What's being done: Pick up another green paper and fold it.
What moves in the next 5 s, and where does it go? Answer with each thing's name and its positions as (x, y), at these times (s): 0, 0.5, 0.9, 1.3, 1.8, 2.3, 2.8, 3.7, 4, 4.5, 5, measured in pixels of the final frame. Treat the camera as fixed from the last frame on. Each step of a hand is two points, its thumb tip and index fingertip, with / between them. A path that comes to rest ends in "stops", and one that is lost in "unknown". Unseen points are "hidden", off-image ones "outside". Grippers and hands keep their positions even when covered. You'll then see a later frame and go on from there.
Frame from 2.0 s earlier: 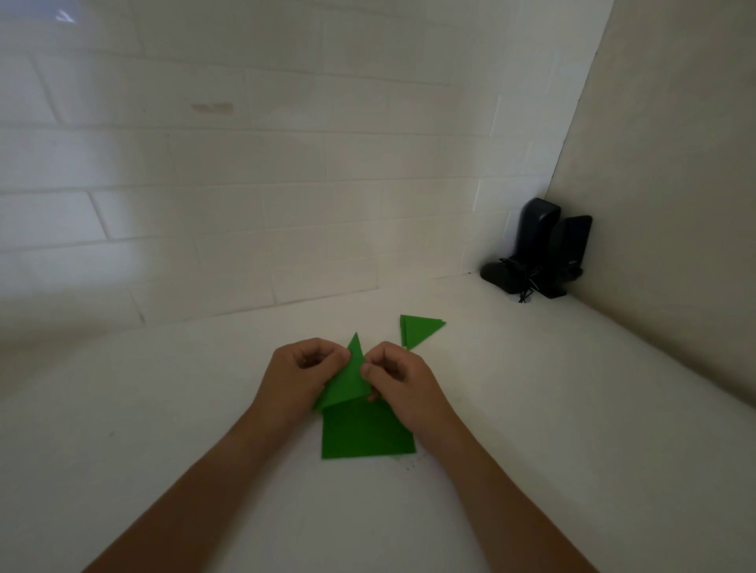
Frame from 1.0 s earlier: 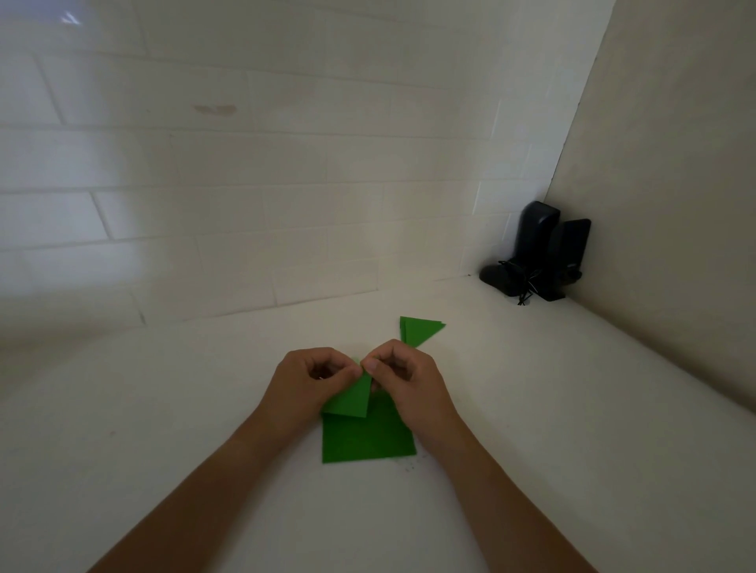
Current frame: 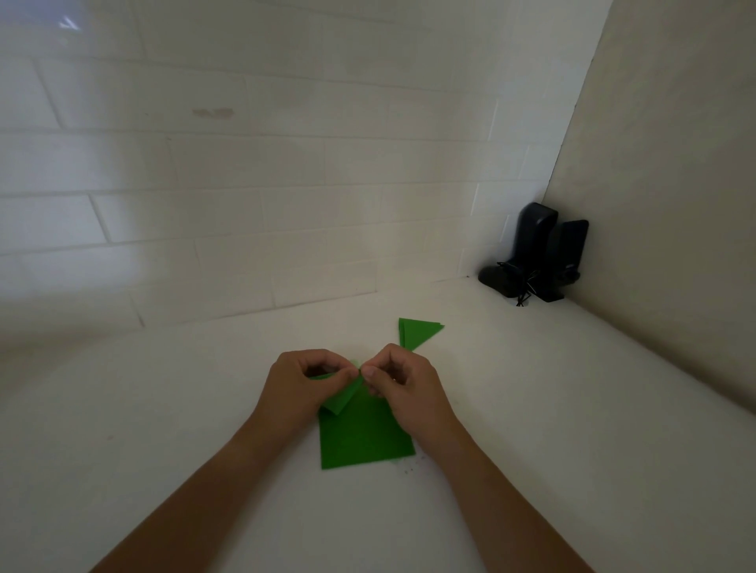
green paper folded into a triangle: (343, 391) (343, 389) (343, 392) (350, 382) (353, 383) (357, 383) (356, 380) (352, 376) (367, 386) (359, 396) (358, 406)
left hand: (353, 370)/(354, 373) (353, 368)/(356, 369) (353, 371)/(355, 371) (348, 367)/(352, 366) (347, 362)/(352, 363) (342, 350)/(357, 364) (344, 357)/(350, 357) (342, 367)/(342, 367) (356, 378)/(356, 379) (352, 369)/(354, 375) (350, 367)/(350, 373)
right hand: (365, 369)/(368, 377) (368, 364)/(367, 371) (363, 365)/(362, 372) (367, 361)/(364, 368) (365, 361)/(364, 367) (364, 362)/(363, 371) (369, 361)/(367, 369) (372, 355)/(371, 360) (379, 351)/(370, 358) (364, 363)/(361, 370) (358, 372)/(357, 380)

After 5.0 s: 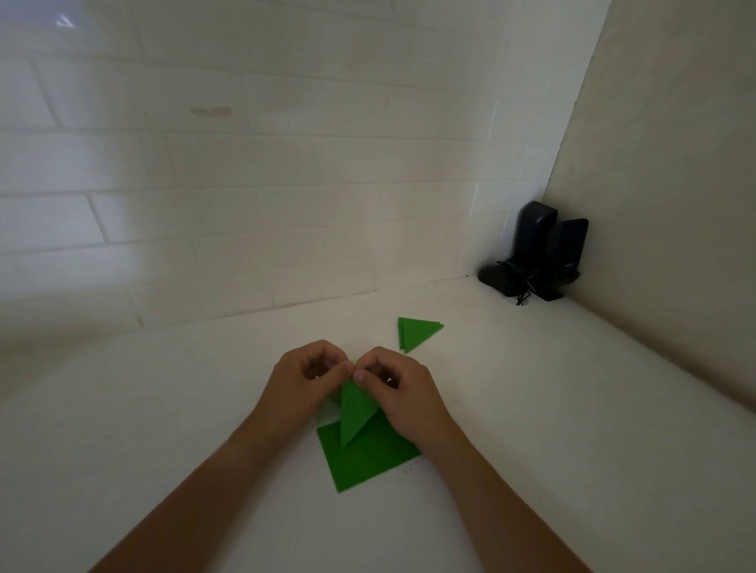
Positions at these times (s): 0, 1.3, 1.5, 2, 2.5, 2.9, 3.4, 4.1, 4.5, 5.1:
green paper folded into a triangle: (357, 405) (350, 393) (343, 385) (349, 394) (354, 399) (353, 401) (357, 401) (352, 362) (361, 389) (333, 368)
left hand: (349, 367)/(349, 373) (351, 362)/(352, 374) (344, 355)/(338, 369) (351, 362)/(353, 371) (347, 362)/(348, 365) (339, 352)/(342, 358) (346, 363)/(348, 360) (340, 358)/(344, 361) (349, 377)/(357, 380) (315, 339)/(335, 354)
right hand: (357, 372)/(356, 379) (360, 366)/(360, 376) (362, 364)/(361, 374) (359, 367)/(360, 377) (355, 369)/(356, 378) (353, 372)/(354, 380) (357, 369)/(355, 379) (366, 363)/(365, 372) (366, 357)/(365, 362) (359, 369)/(361, 377)

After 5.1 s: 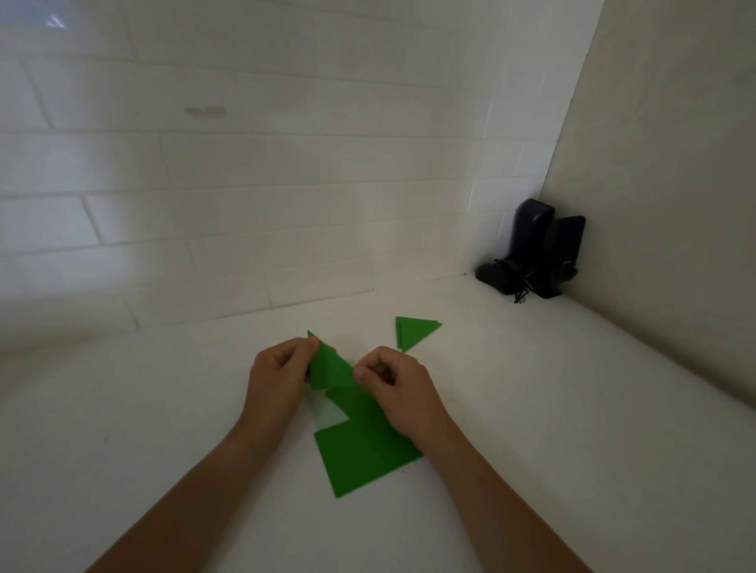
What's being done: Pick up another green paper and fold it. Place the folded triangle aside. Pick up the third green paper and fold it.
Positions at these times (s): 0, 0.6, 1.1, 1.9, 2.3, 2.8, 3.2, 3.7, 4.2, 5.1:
green paper folded into a triangle: (330, 367) (387, 326) (405, 326) stops
green paper sheet: (365, 452) (365, 452) (363, 440) (341, 390) (357, 386) (360, 378) (346, 372) (346, 379) (348, 388) (343, 358)
left hand: (312, 339)/(332, 354) (357, 385)/(355, 373) (378, 426)/(372, 382) (332, 356)/(332, 343) (340, 355)/(329, 390) (342, 358)/(345, 378) (332, 348)/(350, 364) (340, 362)/(349, 360) (354, 369)/(350, 375) (351, 369)/(346, 361)
right hand: (356, 369)/(358, 377) (405, 355)/(398, 348) (400, 354)/(396, 333) (359, 365)/(363, 372) (372, 347)/(380, 368) (369, 358)/(376, 360) (350, 373)/(350, 356) (354, 363)/(362, 345) (369, 362)/(368, 323) (361, 362)/(358, 360)

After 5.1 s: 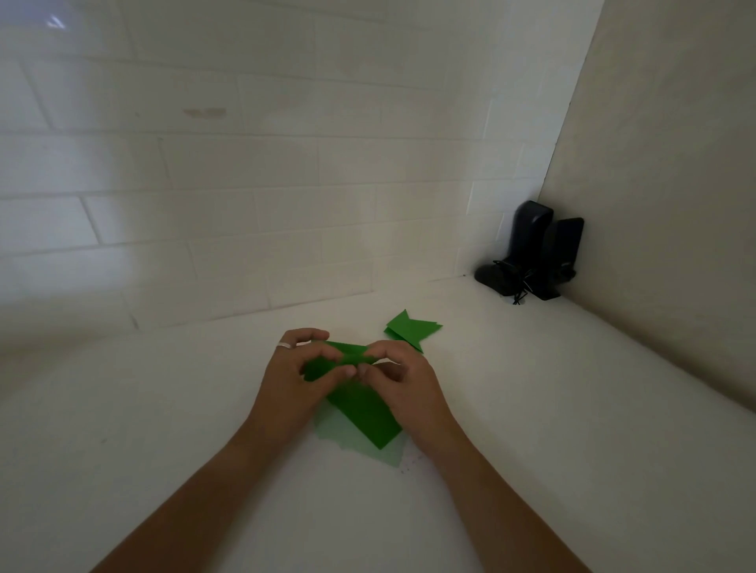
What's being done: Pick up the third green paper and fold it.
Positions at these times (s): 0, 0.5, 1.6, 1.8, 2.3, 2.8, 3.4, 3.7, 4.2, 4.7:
green paper sheet: (343, 359) (340, 354) (334, 365) (334, 368) (337, 374) (341, 379) (345, 385) (345, 384) (356, 381) (350, 380)
left hand: (351, 370)/(345, 362) (346, 371)/(339, 365) (342, 362)/(343, 356) (338, 358)/(340, 358) (338, 359)/(345, 350) (340, 359)/(351, 352) (345, 362)/(356, 351) (342, 361)/(353, 352) (347, 370)/(350, 362) (340, 356)/(341, 353)
right hand: (360, 363)/(358, 361) (361, 363)/(359, 369) (363, 367)/(361, 370) (369, 358)/(370, 359) (368, 357)/(366, 355) (372, 354)/(369, 357) (369, 356)/(367, 364) (368, 350)/(367, 370) (363, 357)/(368, 374) (352, 368)/(360, 383)

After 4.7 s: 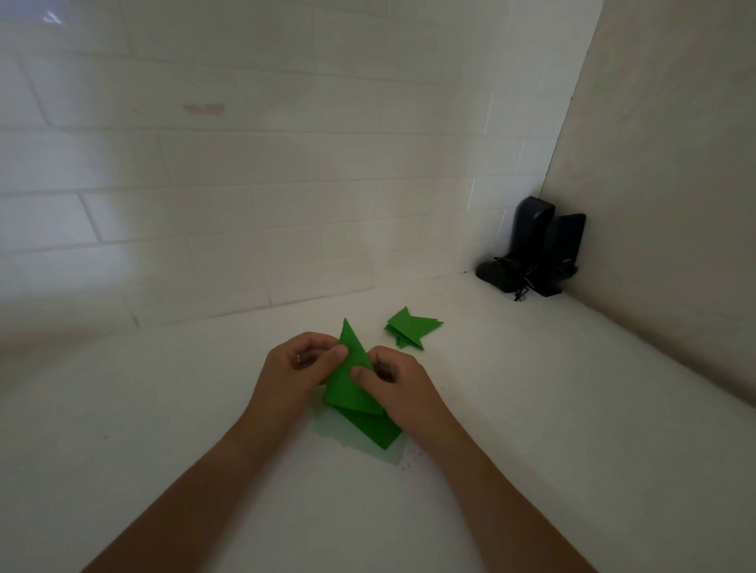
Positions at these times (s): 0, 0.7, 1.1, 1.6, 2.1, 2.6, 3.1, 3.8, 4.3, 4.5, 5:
green paper sheet: (351, 377) (349, 392) (347, 391) (353, 391) (352, 393) (351, 395) (351, 398) (351, 382) (358, 373) stops
right hand: (352, 365)/(360, 380) (346, 371)/(352, 387) (345, 376)/(354, 387) (347, 367)/(351, 382) (346, 371)/(350, 387) (346, 375)/(350, 387) (342, 379)/(349, 393) (353, 362)/(351, 375) (362, 353)/(363, 372) stops

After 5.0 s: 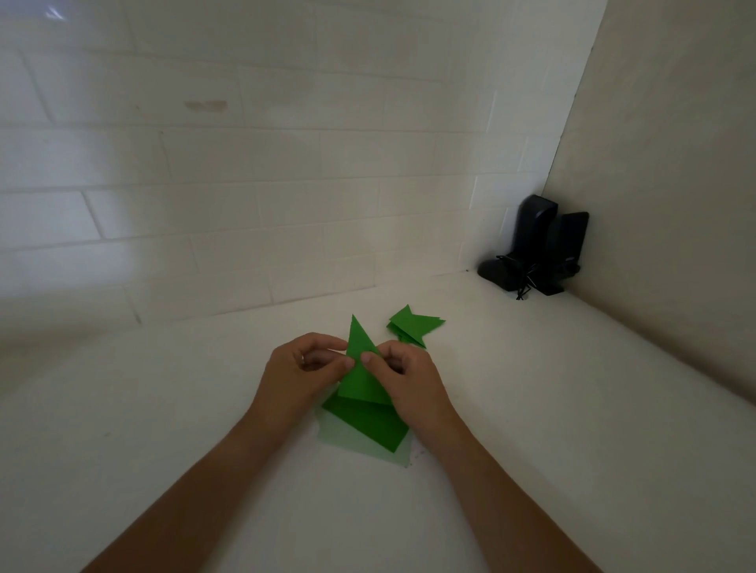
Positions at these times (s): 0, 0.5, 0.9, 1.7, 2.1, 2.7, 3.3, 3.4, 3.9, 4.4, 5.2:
green paper sheet: (360, 370) (357, 374) (351, 387) (358, 395) (359, 417) (357, 409) (360, 387) (358, 387) (356, 381) (353, 367) (348, 358)
left hand: (348, 362)/(346, 350) (343, 357)/(347, 358) (340, 351)/(344, 348) (350, 356)/(343, 354) (365, 373)/(360, 369) (357, 368)/(355, 360) (356, 368)/(361, 341) (353, 367)/(359, 339) (346, 359)/(350, 333) (341, 354)/(348, 339) (334, 348)/(338, 340)
right hand: (363, 354)/(368, 372) (360, 356)/(361, 373) (353, 367)/(353, 381) (360, 357)/(358, 372) (365, 354)/(365, 372) (362, 353)/(362, 369) (372, 348)/(376, 367) (373, 348)/(375, 366) (366, 352)/(368, 371) (365, 350)/(370, 368) (366, 351)/(367, 365)

